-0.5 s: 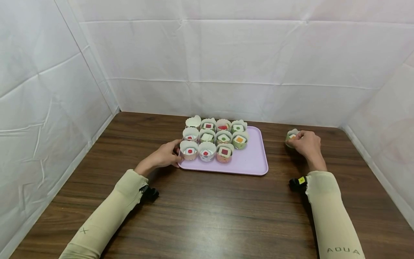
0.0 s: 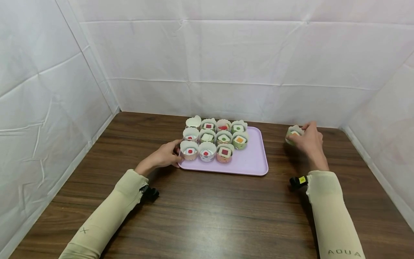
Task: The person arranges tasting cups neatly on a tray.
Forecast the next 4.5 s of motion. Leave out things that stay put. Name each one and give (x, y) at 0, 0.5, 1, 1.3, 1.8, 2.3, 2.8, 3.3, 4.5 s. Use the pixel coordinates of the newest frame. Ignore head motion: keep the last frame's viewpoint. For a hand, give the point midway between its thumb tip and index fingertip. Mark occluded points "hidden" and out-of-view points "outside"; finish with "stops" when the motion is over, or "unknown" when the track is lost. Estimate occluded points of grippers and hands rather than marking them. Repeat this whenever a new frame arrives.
green paper tasting cup with orange-topped white piece: (295, 135) (292, 132) (281, 132) (270, 134) (255, 140) (243, 151) (242, 153) stops
right hand: (294, 131) (290, 127) (277, 128) (266, 132) (251, 139) (240, 149) stops

